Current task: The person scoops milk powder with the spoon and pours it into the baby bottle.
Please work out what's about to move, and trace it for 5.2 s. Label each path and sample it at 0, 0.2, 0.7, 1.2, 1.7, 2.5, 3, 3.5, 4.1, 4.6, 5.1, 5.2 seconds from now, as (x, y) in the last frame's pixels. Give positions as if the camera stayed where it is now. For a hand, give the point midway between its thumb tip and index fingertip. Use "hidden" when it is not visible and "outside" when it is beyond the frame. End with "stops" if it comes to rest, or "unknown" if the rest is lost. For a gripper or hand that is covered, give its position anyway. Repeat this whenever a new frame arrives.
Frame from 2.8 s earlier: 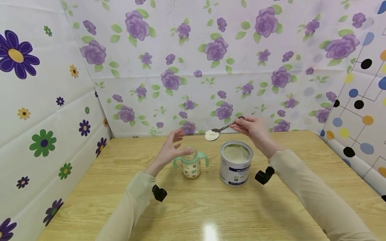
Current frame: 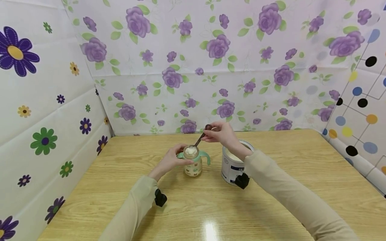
brown long-handled spoon: (198, 141) (199, 141) (200, 143) (201, 144) (203, 137) (209, 125) (220, 118) (235, 115) (245, 124) (247, 136) (246, 141) (246, 142)
left hand: (190, 153) (190, 153) (190, 153) (190, 153) (190, 153) (190, 153) (190, 151) (190, 142) (209, 142) (221, 149) (224, 151) (225, 151)
right hand: (202, 131) (201, 133) (205, 135) (206, 137) (208, 131) (217, 119) (230, 113) (245, 111) (254, 118) (255, 129) (251, 135) (251, 136)

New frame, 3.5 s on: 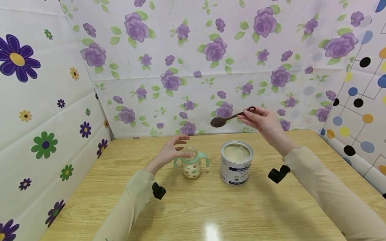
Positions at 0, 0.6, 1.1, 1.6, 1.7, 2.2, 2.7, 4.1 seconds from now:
brown long-handled spoon: (232, 116) (243, 125) (244, 137) (244, 142) (244, 143) (244, 142) (239, 145) (242, 151)
left hand: (189, 144) (208, 144) (219, 150) (222, 152) (223, 152) (227, 152) stops
right hand: (242, 113) (251, 119) (252, 130) (249, 136) (248, 137) (247, 136) (241, 137) (242, 142)

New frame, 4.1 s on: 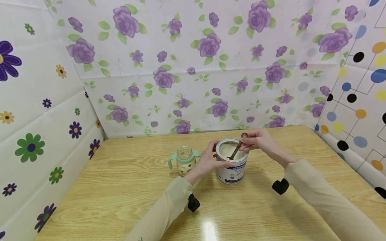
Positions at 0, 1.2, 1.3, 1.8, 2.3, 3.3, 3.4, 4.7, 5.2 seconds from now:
brown long-handled spoon: (237, 149) (240, 142) (240, 141) (240, 143) (241, 141) (240, 135) (239, 135) (211, 129) (204, 132)
left hand: (224, 151) (224, 151) (224, 151) (224, 151) (224, 151) (217, 146) (216, 145) (178, 143) (181, 149)
right hand: (237, 140) (246, 134) (246, 134) (246, 135) (247, 134) (247, 129) (247, 128) (219, 120) (211, 124)

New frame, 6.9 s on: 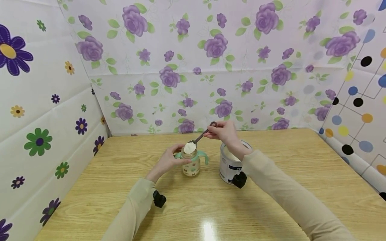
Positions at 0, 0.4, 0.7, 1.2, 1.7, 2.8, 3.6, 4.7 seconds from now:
brown long-handled spoon: (200, 137) (198, 138) (196, 140) (197, 142) (198, 144) (199, 143) (200, 143) (205, 134)
right hand: (206, 128) (200, 129) (199, 131) (200, 134) (202, 138) (204, 137) (203, 135) (211, 127)

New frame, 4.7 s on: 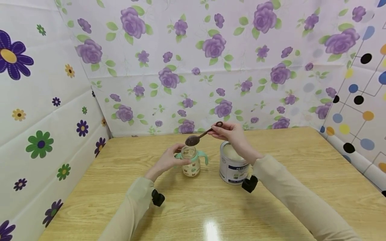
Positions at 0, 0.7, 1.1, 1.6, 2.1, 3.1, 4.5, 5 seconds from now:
brown long-handled spoon: (204, 134) (226, 124) (239, 125) (244, 129) (245, 134) (241, 141) (241, 149) (242, 149)
left hand: (188, 153) (184, 141) (193, 136) (212, 141) (223, 149) (227, 152) stops
right hand: (210, 127) (234, 117) (245, 117) (249, 120) (247, 123) (242, 133) (241, 139) (242, 139)

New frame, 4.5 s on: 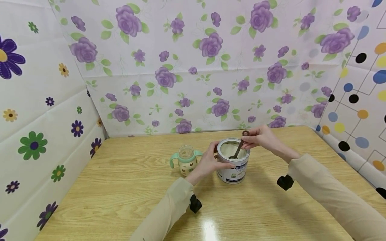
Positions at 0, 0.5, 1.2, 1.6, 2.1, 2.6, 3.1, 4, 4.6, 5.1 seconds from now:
brown long-handled spoon: (238, 149) (239, 148) (240, 141) (241, 139) (241, 141) (241, 140) (241, 141) (240, 140) (242, 138) (242, 135)
left hand: (225, 152) (225, 152) (225, 152) (225, 152) (225, 152) (225, 152) (225, 152) (225, 152) (223, 150) (215, 141)
right hand: (238, 138) (239, 138) (243, 131) (245, 130) (245, 130) (246, 130) (245, 130) (245, 130) (247, 129) (248, 127)

